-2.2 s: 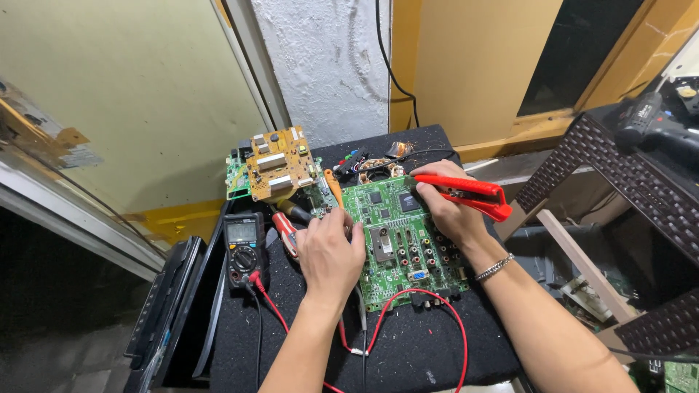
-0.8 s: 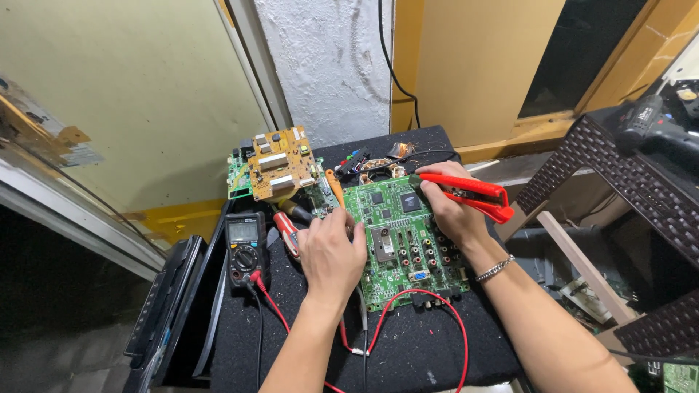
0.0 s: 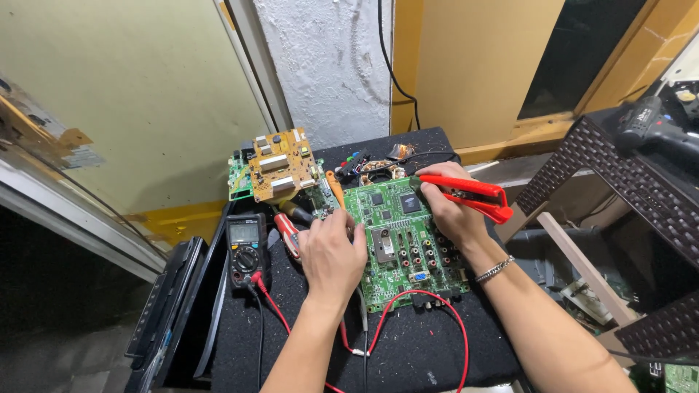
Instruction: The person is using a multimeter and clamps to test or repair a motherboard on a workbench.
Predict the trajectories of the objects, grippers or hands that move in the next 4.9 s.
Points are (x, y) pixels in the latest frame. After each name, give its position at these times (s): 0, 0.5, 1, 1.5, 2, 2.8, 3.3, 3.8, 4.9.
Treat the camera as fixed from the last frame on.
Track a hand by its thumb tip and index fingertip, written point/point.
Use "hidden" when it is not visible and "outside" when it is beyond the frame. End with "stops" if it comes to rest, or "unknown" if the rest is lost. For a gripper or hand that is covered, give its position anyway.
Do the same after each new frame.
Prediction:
right hand: (424, 184)/(415, 174) (422, 185)/(414, 176) (424, 184)/(415, 175) (424, 185)/(416, 174) (421, 185)/(415, 178) (424, 186)/(416, 177) (414, 187)/(409, 180) stops

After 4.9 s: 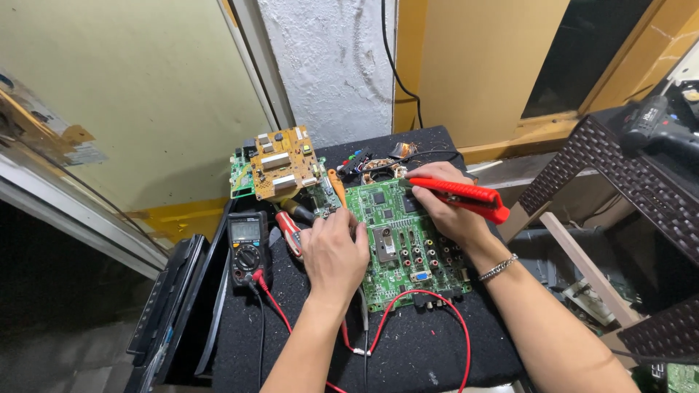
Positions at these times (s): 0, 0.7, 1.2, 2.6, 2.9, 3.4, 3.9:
red utility knife: (460, 193) (461, 192) (462, 190) (440, 184) (448, 180) (450, 174) (443, 176)
left hand: (365, 229)/(354, 230) (364, 229)/(353, 230) (364, 229)/(354, 231) (344, 172)/(348, 173) (358, 187)/(362, 181) (376, 191)/(372, 189) (367, 187)/(367, 184)
right hand: (413, 189)/(408, 175) (413, 187)/(408, 179) (412, 190)/(407, 179) (408, 169)/(402, 156) (409, 168)/(401, 158) (405, 178)/(397, 165) (406, 182)/(396, 169)

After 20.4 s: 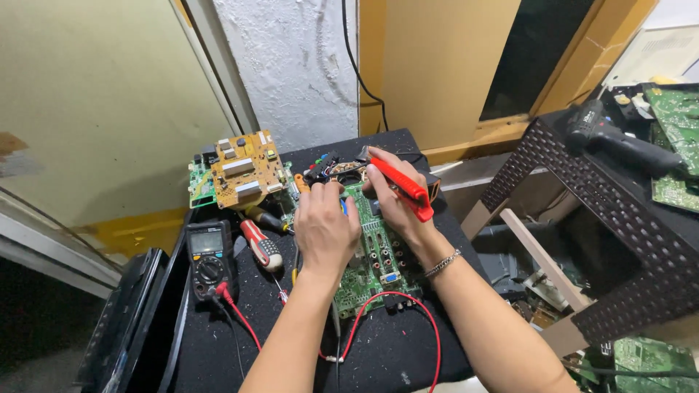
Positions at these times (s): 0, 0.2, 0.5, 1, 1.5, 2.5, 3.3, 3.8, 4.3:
red utility knife: (400, 183) (400, 184) (404, 183) (420, 174) (422, 169) (427, 166) (423, 166) (416, 169) (425, 162)
right hand: (369, 167)/(367, 148) (367, 168)/(365, 150) (371, 165)/(366, 152) (376, 172)/(373, 168) (384, 174)/(379, 171) (384, 168)/(381, 166) (385, 172)/(381, 168) (377, 175)/(374, 168) (383, 177)/(379, 173)

